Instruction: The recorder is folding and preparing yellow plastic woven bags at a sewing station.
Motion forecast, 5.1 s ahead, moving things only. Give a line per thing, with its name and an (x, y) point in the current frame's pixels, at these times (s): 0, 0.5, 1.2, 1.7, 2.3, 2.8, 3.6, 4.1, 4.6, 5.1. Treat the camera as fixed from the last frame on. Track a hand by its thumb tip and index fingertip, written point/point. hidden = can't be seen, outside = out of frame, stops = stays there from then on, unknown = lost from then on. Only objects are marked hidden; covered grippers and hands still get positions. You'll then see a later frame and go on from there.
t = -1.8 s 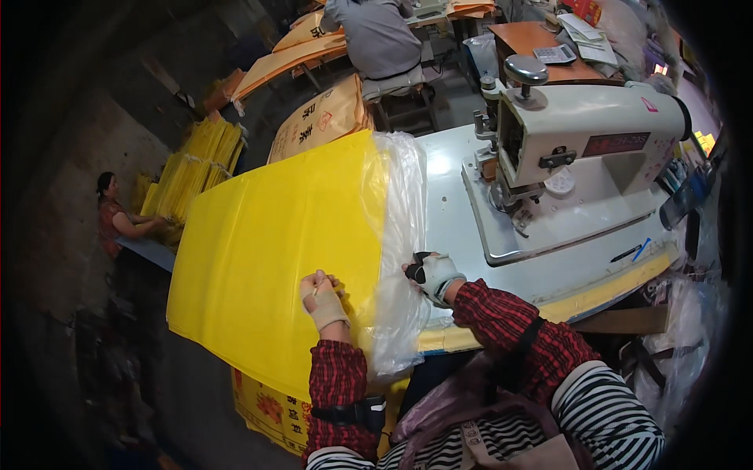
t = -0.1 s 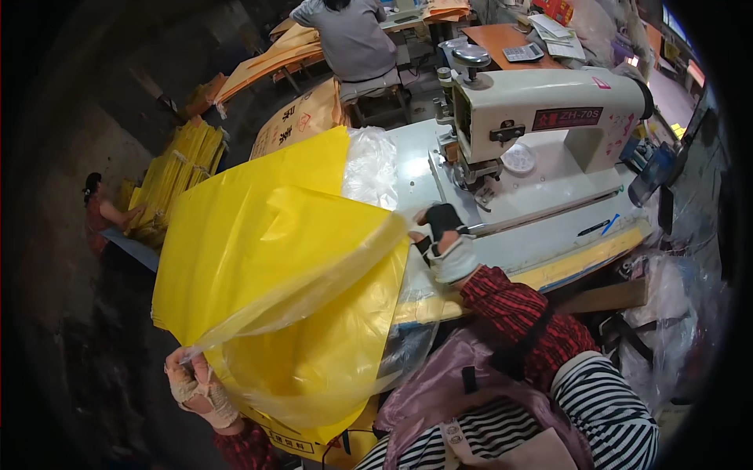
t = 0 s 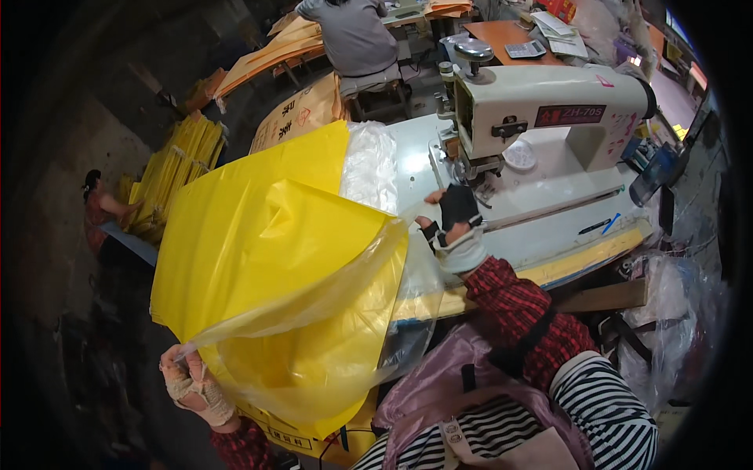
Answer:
yellow woven bag with clear liner: (294, 276) (273, 287) (238, 295) (224, 328) (248, 344) (245, 360) (290, 264) (333, 256) (354, 185) (367, 244)
left hand: (187, 346)/(187, 347) (188, 392)/(185, 391) (291, 395)/(273, 381) (212, 407)/(198, 387) (217, 454)/(218, 429) (200, 465)/(196, 450) (334, 139)/(318, 125) (422, 175)/(418, 169) (418, 194)/(413, 188) (437, 355)/(436, 344)
right hand: (422, 222)/(427, 199) (383, 214)/(381, 207) (331, 210)/(334, 198) (420, 331)/(406, 316) (420, 305)/(413, 298) (438, 306)/(428, 303) (486, 353)/(483, 352) (522, 351)/(521, 335) (498, 305)/(494, 282) (465, 262)/(466, 252)

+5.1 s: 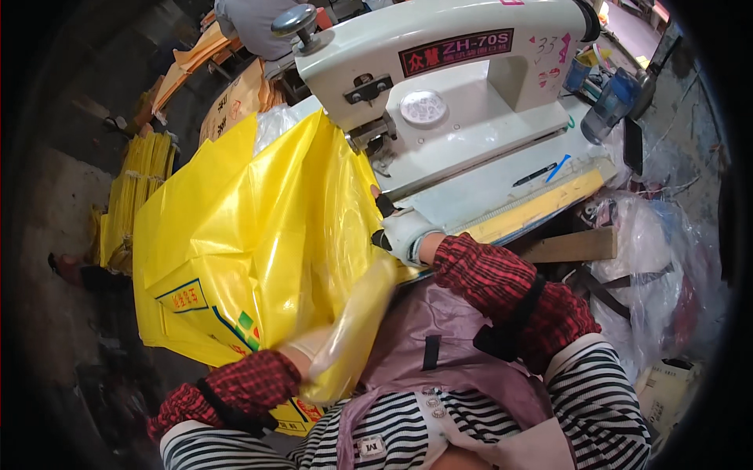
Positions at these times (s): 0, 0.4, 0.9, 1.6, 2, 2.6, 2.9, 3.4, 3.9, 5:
yellow woven bag with clear liner: (271, 241) (270, 242) (273, 222) (283, 176) (271, 198) (272, 196) (268, 165) (277, 216) (266, 216) (251, 203)
left hand: (355, 342)/(359, 329) (403, 346)/(409, 338) (347, 335)/(336, 307) (302, 296)/(297, 285) (374, 359)/(371, 348) (400, 329)/(420, 301) (327, 282)/(320, 268) (375, 287)/(381, 299) (346, 279)/(337, 249) (373, 227)/(368, 222)
right hand: (380, 239)/(384, 226) (391, 263)/(397, 217) (395, 249)/(394, 197) (376, 205)/(384, 185) (386, 241)/(391, 205) (390, 275)/(398, 255) (391, 268)/(398, 217) (382, 235)/(388, 203) (413, 289)/(391, 282) (417, 294)/(402, 294)

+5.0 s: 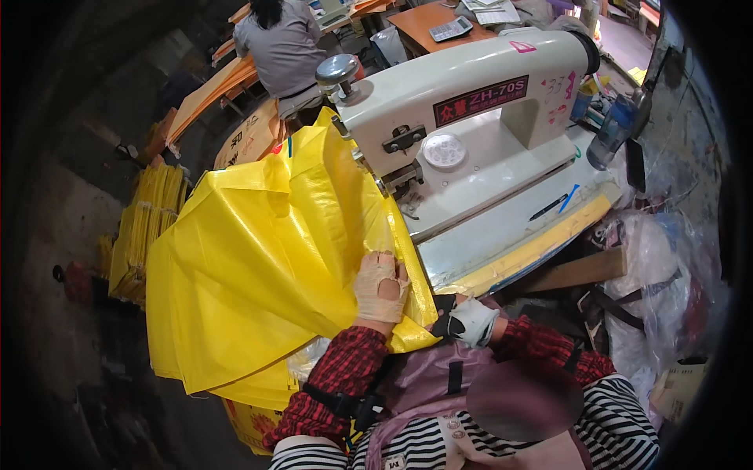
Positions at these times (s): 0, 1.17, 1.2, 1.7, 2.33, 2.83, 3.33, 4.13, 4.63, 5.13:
yellow woven bag with clear liner: (277, 247) (293, 248) (292, 247) (242, 227) (201, 292) (190, 349) (134, 399) (241, 346) (273, 328) (251, 348)
left hand: (396, 266)/(392, 262) (432, 360)/(421, 356) (431, 362)/(422, 358) (393, 260)/(377, 257) (364, 322)/(360, 308) (142, 263)/(152, 250) (119, 396)/(116, 388) (217, 401)/(206, 400) (251, 317)/(236, 309) (321, 428)/(326, 418)
right hand: (441, 327)/(426, 328) (421, 298)/(425, 290) (420, 298)/(424, 291) (402, 251)/(401, 262) (384, 232)/(370, 223) (485, 301)/(474, 284) (408, 301)/(399, 289) (342, 274)/(325, 257) (418, 271)/(415, 260) (432, 260)/(421, 251)

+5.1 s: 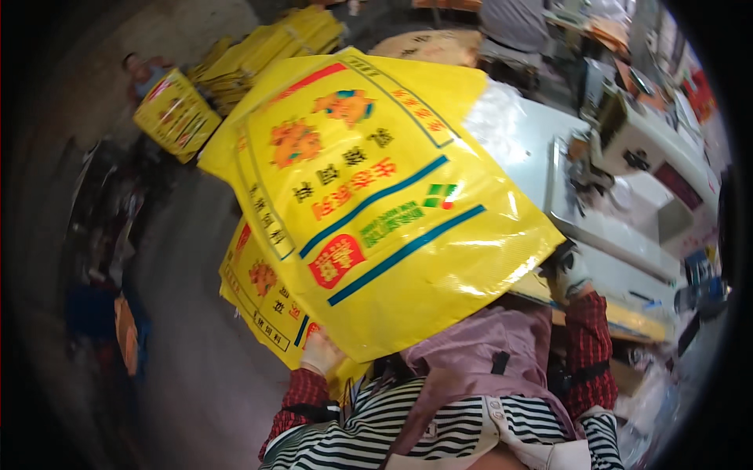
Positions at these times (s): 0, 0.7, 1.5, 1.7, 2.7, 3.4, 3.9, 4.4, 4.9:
yellow woven bag with clear liner: (365, 200) (282, 256) (286, 285) (271, 292) (254, 256) stops
yellow woven bag with clear liner: (435, 88) (435, 88) (435, 88) (435, 88) (348, 127) (357, 117) (382, 137) (379, 161) (368, 153)
left hand: (321, 322)/(333, 317) (284, 405)/(281, 403) (329, 403)/(327, 404) (301, 411)/(304, 406) (437, 157)/(426, 152) (335, 129)/(336, 132) (358, 184)/(359, 201) (251, 179)/(248, 187) (226, 185)/(227, 187)
right hand: (551, 257)/(547, 244) (419, 309)/(413, 296) (423, 279)/(430, 277) (412, 282)/(418, 280) (453, 254)/(441, 257) (458, 196)/(462, 201) (360, 346)/(357, 335) (498, 176)/(513, 166) (442, 195)/(439, 190)

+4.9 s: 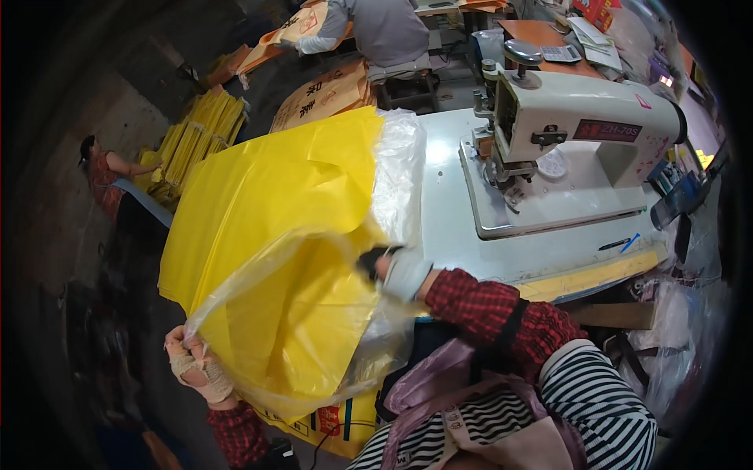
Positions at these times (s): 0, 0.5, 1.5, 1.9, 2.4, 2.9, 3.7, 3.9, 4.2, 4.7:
yellow woven bag with clear liner: (288, 258) (272, 266) (253, 340) (255, 359) (253, 334) (271, 328) (312, 353) (314, 329) (400, 258) (416, 248)
left hand: (189, 331)/(191, 331) (236, 395)/(235, 392) (227, 400)/(225, 380) (209, 469)/(209, 429) (214, 449)/(219, 424) (244, 431)/(240, 415) (206, 426)/(214, 427) (131, 304)/(132, 293) (359, 96)/(341, 90) (394, 136)/(387, 134)
right hand: (375, 257)/(371, 251) (372, 155)/(368, 136) (414, 300)/(409, 291) (439, 295)/(439, 292) (451, 293)/(447, 286) (463, 303)/(448, 293) (475, 306)/(462, 303) (471, 340)/(462, 331) (494, 368)/(485, 361) (515, 349)/(509, 333)

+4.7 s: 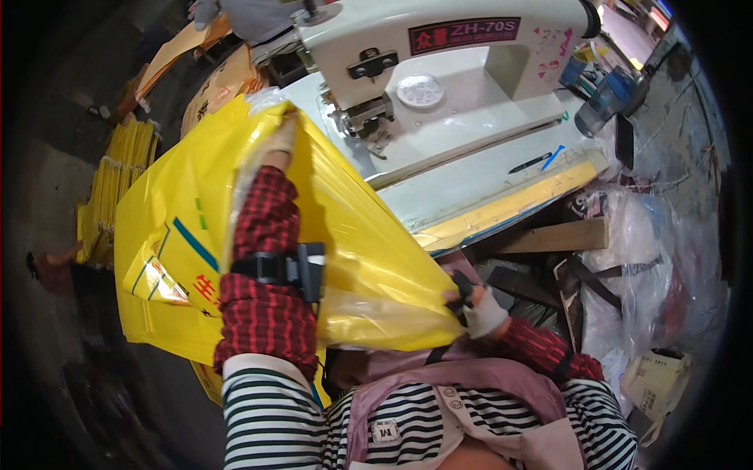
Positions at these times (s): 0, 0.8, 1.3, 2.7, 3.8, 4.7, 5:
yellow woven bag with clear liner: (300, 223) (262, 179) (258, 237) (270, 218) (268, 198) (282, 161) (273, 188)
left hand: (267, 116)/(262, 116) (289, 255)/(291, 239) (397, 300)/(381, 271) (343, 370)/(340, 365) (385, 370)/(375, 360) (388, 324)/(380, 316) (384, 277)/(382, 279)
right hand: (438, 305)/(428, 288) (390, 204)/(388, 198) (385, 218)/(386, 176) (391, 221)/(390, 216) (380, 231)/(385, 208) (375, 206)/(382, 159) (379, 217)/(381, 173)

